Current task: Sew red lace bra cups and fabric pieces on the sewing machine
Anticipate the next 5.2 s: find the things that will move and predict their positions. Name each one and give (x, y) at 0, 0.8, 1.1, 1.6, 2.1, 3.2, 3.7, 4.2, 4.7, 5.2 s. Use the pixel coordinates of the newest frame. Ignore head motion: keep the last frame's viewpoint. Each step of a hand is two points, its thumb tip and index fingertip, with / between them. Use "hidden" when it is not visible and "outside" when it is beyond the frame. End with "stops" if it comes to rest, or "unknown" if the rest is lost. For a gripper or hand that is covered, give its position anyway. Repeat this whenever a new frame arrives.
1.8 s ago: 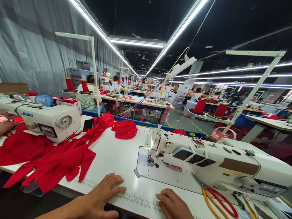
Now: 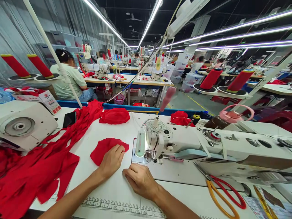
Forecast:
red lace bra cup: (108, 150) (111, 179) (104, 158) (107, 152) (110, 150) (110, 150) (110, 150) (108, 166) outside outside
red lace bra cup: (115, 116) (115, 116) (115, 116) (115, 116) (115, 116) (107, 112) (85, 136) (53, 153) outside outside
left hand: (122, 151)/(123, 155) (114, 163)/(105, 167) (124, 152)/(126, 152) (121, 159)/(127, 153) (126, 126)/(125, 124) (99, 100)/(101, 102) (78, 125)/(81, 122) (40, 139)/(46, 134) outside outside
right hand: (128, 172)/(124, 173) (125, 170)/(127, 175) (133, 167)/(131, 169) (132, 170)/(126, 164) (132, 170)/(127, 169) (132, 168)/(127, 168) (131, 170)/(126, 170) (111, 218)/(112, 190) outside outside

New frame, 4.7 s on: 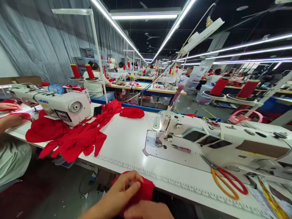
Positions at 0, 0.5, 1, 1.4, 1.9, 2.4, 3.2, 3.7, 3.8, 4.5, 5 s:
red lace bra cup: (141, 192) (148, 217) (148, 207) (148, 208) (141, 204) (126, 195) (130, 187) (138, 187) (140, 187) (144, 186) (156, 189)
red lace bra cup: (133, 187) (148, 214) (148, 206) (148, 208) (141, 203) (126, 194) (130, 186) (138, 186) (140, 186) (144, 186) (156, 188)
left hand: (141, 178)/(139, 182) (151, 189)/(151, 195) (154, 185)/(157, 190) (155, 188)/(158, 192) (142, 179)/(141, 190) (125, 179)/(124, 185) (125, 172)/(125, 175) (134, 172)/(133, 175) (137, 171)/(135, 176) (141, 170)/(140, 177) (155, 170)/(153, 178)
right hand: (135, 208)/(130, 206) (155, 195)/(152, 195) (155, 186)/(154, 189) (155, 187)/(156, 190) (150, 188)/(152, 194) (140, 189)/(141, 192) (143, 178)/(140, 173) (150, 178)/(146, 179) (152, 178)/(148, 180) (154, 178)/(151, 183) (194, 177)/(188, 174)

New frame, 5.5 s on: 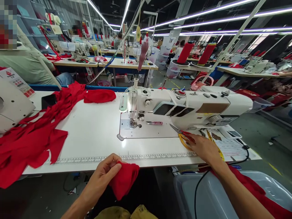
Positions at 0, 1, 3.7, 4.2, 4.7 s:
red lace bra cup: (124, 179) (122, 186) (84, 94) (87, 103) (91, 103)
red lace bra cup: (124, 178) (122, 185) (84, 94) (87, 103) (91, 103)
scissors with red and yellow handles: (176, 148) (154, 181) hidden hidden (182, 129)
left hand: (121, 161)/(120, 169) (123, 165)/(122, 173) (100, 102)/(98, 99) (100, 114)/(99, 111) (93, 123)/(95, 122)

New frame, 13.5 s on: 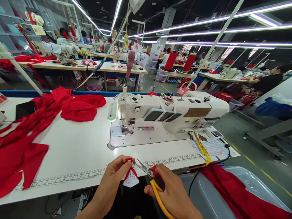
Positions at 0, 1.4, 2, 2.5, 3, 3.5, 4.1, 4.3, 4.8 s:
scissors with red and yellow handles: (154, 181) (173, 176) (183, 172) (172, 184) (171, 184) (173, 187) (172, 178) (171, 172) (135, 161)
white tag with red fabric loop: (130, 175) (150, 197) (148, 166) (139, 165) (139, 167) (140, 168) (134, 166) (132, 163) (129, 180)
left hand: (133, 159)/(131, 166) (159, 184)/(149, 189) (154, 165)/(153, 165) (148, 163)/(146, 165) (150, 165)/(149, 168) (150, 166)/(149, 171) (144, 165)/(144, 165) (139, 161)/(140, 162) (131, 173)/(126, 182)
right hand: (143, 183)/(155, 180) (152, 180)/(156, 174) (160, 166)/(163, 168) (155, 188)/(168, 184) (155, 191)/(173, 190) (158, 197)/(173, 192) (160, 185)/(176, 189) (153, 174)/(159, 172) (131, 165)/(135, 161)

